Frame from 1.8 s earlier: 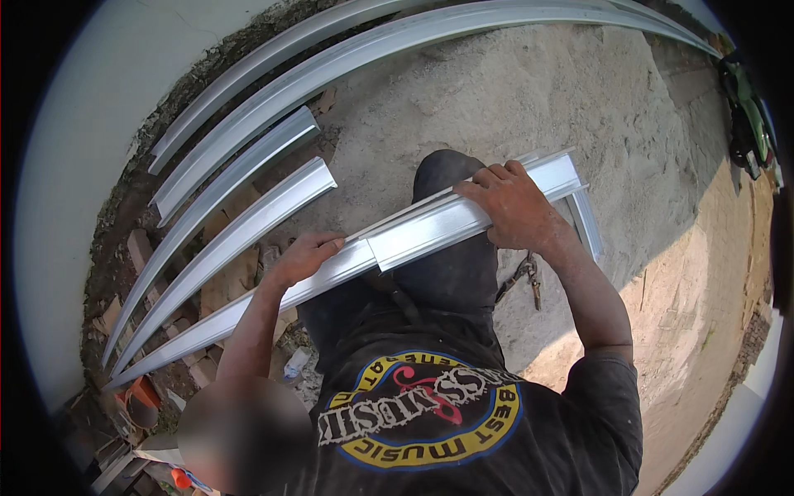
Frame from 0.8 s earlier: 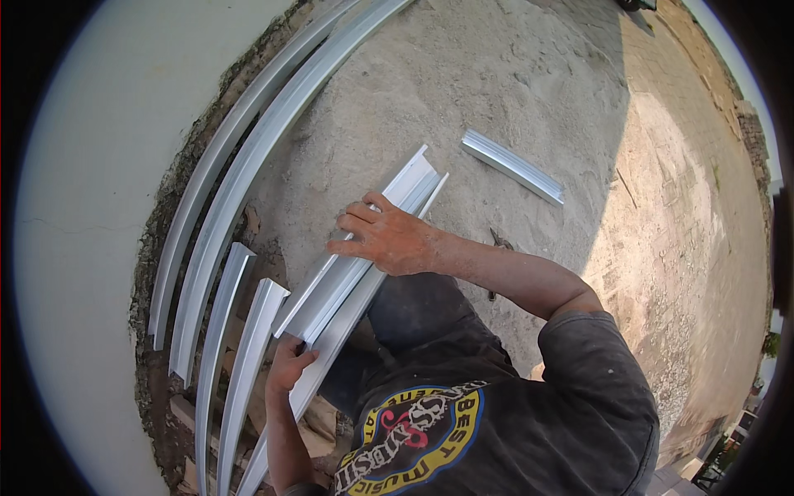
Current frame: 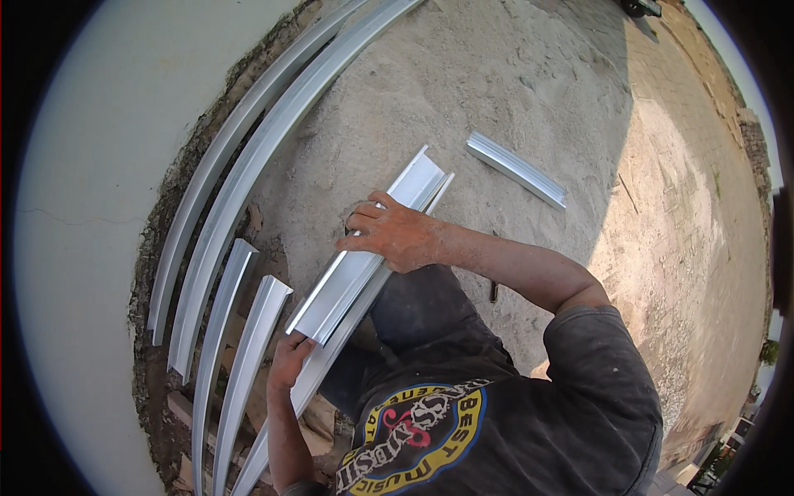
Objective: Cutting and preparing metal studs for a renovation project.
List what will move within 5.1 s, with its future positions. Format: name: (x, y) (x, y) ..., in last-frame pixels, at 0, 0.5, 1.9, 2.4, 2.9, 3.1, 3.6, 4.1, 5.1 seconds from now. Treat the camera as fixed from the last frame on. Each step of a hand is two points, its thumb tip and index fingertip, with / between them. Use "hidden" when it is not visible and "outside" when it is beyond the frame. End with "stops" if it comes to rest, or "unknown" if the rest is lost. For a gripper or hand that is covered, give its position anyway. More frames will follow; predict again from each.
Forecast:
long metal stud: (313, 372) (309, 375) (292, 405) (316, 371) (332, 337) (330, 334) (330, 337) (333, 334) (286, 348)
short metal stud piece: (366, 248) (370, 251) (377, 262) (359, 181) (483, 164) (486, 176) (494, 183) stops
tin snips: (494, 288) (494, 288) (494, 288) (494, 288) (494, 288) (494, 288) (508, 254) (554, 235) (355, 343)
left hand: (312, 341)/(315, 333) (309, 340)/(314, 334) (327, 324)/(328, 317) (326, 323)/(328, 315) (320, 332)/(321, 332) (315, 333)/(317, 333) (316, 334)/(318, 337) (320, 328)/(322, 332) (321, 276)/(314, 280)
right hand: (384, 249)/(341, 246) (391, 262)/(342, 251) (412, 242)/(359, 239) (429, 196)/(388, 154) (494, 203)/(512, 174) (507, 217)/(520, 203) (499, 281)/(502, 280) (550, 252)/(556, 263) (440, 317)/(438, 290)

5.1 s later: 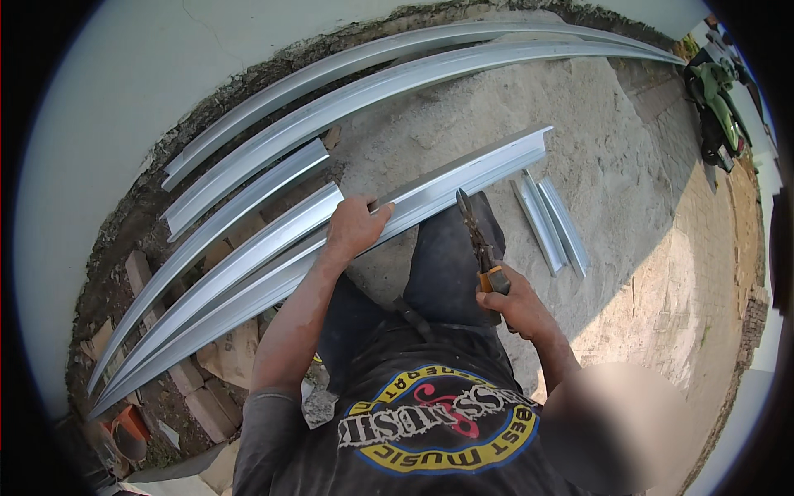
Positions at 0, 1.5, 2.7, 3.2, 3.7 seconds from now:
long metal stud: (310, 257) (327, 273) (333, 276) stops
tin snips: (479, 244) (436, 262) stops
left hand: (391, 208)/(375, 210) (384, 264)/(374, 252) (380, 269)/(370, 245) stops
right hand: (485, 292)/(487, 272) (444, 308)/(447, 280) (441, 307)/(446, 290) (440, 302)/(450, 289) (441, 301)/(453, 288)

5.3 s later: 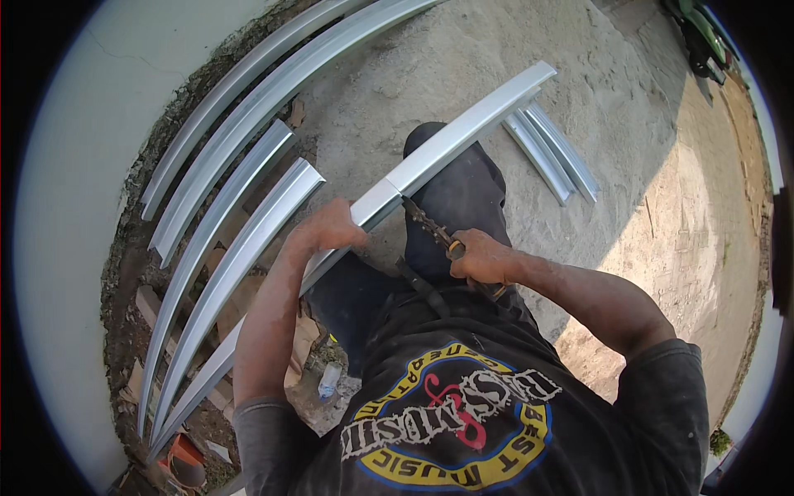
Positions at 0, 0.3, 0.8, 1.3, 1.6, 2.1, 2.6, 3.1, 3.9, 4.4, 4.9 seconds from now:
long metal stud: (323, 263) (319, 260) (320, 257) (321, 253) (318, 265) (306, 263) (184, 248) (122, 167) (68, 243) (194, 143) (106, 169)
tin snips: (437, 232) (435, 229) (433, 227) (552, 225) (537, 242) stops
left hand: (362, 239)/(350, 223) (356, 241)/(345, 221) (355, 237)/(345, 220) (364, 228)/(345, 212) (376, 244)/(340, 206) (316, 294)/(289, 257) (191, 299)/(152, 239) (106, 273)/(95, 208) (62, 264)/(57, 175) (158, 237)/(146, 162) (93, 239)/(85, 156)
right hand: (452, 273)/(456, 264) (444, 257)/(448, 256) (448, 260)/(453, 251) (547, 258)/(553, 237) (518, 162)/(516, 103) (502, 116)/(476, 82) (457, 53)/(450, 16) (263, 167)/(269, 137) (210, 139)/(224, 106) outside (263, 145)/(270, 121)

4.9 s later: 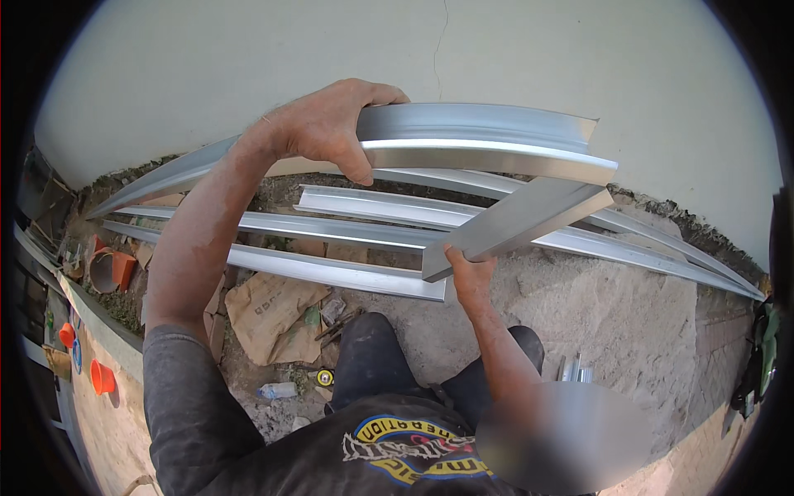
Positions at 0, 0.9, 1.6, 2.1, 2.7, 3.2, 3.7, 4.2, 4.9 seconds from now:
long metal stud: (378, 136) (376, 162) (362, 157) (390, 222) (372, 184) (356, 194) (365, 214) (355, 307) (394, 345)
short metal stud piece: hidden hidden hidden hidden hidden hidden (608, 323) (600, 364) (610, 388)
left hand: (359, 177)/(394, 123) (362, 210)/(395, 153) (355, 203)/(389, 147) (363, 254)/(389, 201) (357, 225)/(387, 167) (348, 226)/(376, 175) (347, 242)/(369, 195) (427, 340)/(450, 302) (425, 365)/(430, 334)
right hand: (447, 246)/(462, 236) (456, 264)/(467, 252) (425, 265)/(443, 254) (657, 267)/(657, 235) (569, 287)/(582, 265) (551, 304)/(563, 283) (571, 354)/(593, 344) (544, 411)/(568, 417) (532, 426)/(554, 430)

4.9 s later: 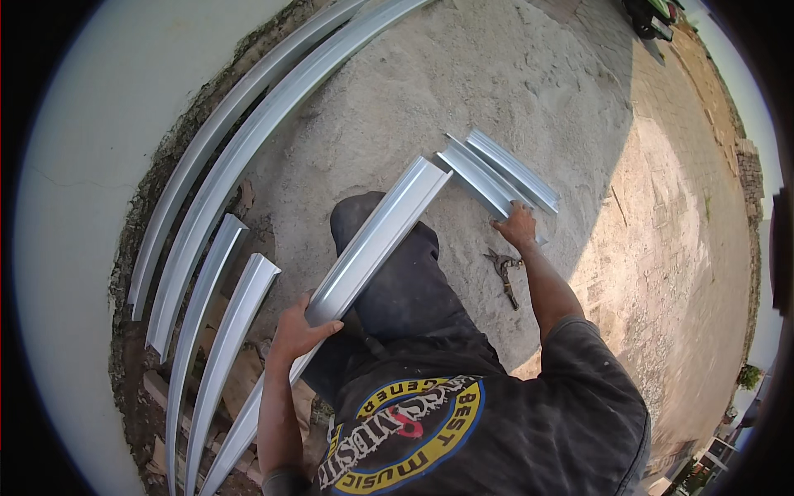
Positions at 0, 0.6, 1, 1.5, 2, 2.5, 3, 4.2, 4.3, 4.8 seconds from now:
long metal stud: (304, 345) (306, 332) (308, 332) (306, 341) (307, 336) (308, 337) (290, 363) stops
short metal stud piece: (486, 169) (486, 169) (486, 169) (480, 176) (524, 198) (558, 124) (384, 261) (372, 243) (373, 243) (347, 264)
short metal stud piece: (484, 186) (474, 216) (507, 166) stops
left hand: (338, 326)/(314, 297) (291, 324)/(289, 338) (289, 322)/(286, 342) (287, 322)/(286, 342) (292, 318)/(290, 334) (294, 320)/(292, 332) (290, 324)/(295, 328) (283, 336)/(287, 338) (287, 337)/(291, 337) (303, 322)/(304, 317)
right hand: (493, 224)/(515, 203) (479, 247)/(499, 228) (510, 202)/(530, 183) (482, 196)/(489, 191) (539, 183)/(530, 192) (579, 127)/(550, 132) (395, 299)/(418, 259) (366, 297)/(368, 262) (366, 295)/(370, 261) (384, 280)/(396, 247)

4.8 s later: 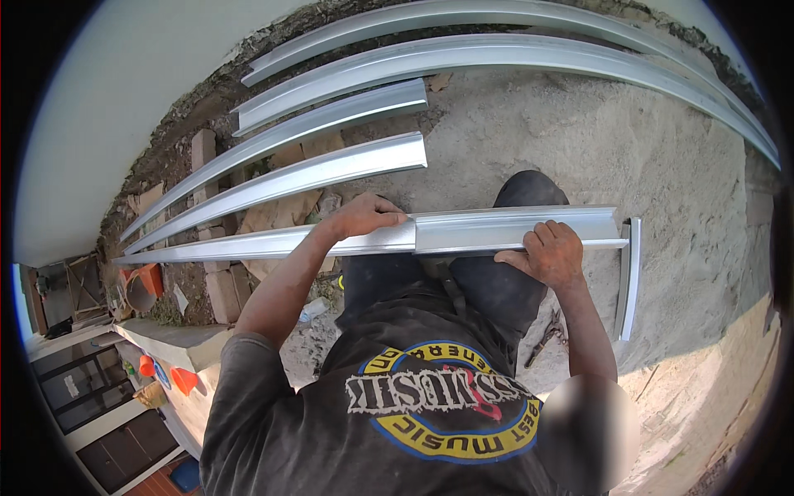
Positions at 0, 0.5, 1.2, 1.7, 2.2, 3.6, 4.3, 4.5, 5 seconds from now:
long metal stud: (347, 241) (320, 239) (399, 227) (389, 229) (381, 234) (339, 206) (327, 204) stops
short metal stud piece: (515, 232) (494, 234) (638, 285) (598, 294) stops
tin snips: (552, 335) (552, 335) (552, 335) (550, 329) (567, 327) (549, 378) (519, 307) (454, 253) (439, 249)
left hand: (401, 220)/(401, 215) (413, 220)/(404, 216) (396, 213)/(386, 220) (387, 213)/(371, 223) (392, 218)/(382, 225) (430, 183)/(407, 176) (423, 183)/(402, 174) (427, 186)/(402, 176) (428, 189)/(406, 177)
right hand: (500, 260)/(535, 250) (508, 257)/(543, 247) (628, 282)/(645, 286) (531, 342)/(538, 345) (552, 337)/(556, 343) (515, 402)/(544, 382) (477, 340)/(511, 315) (434, 302)/(458, 277) (419, 298)/(447, 271)

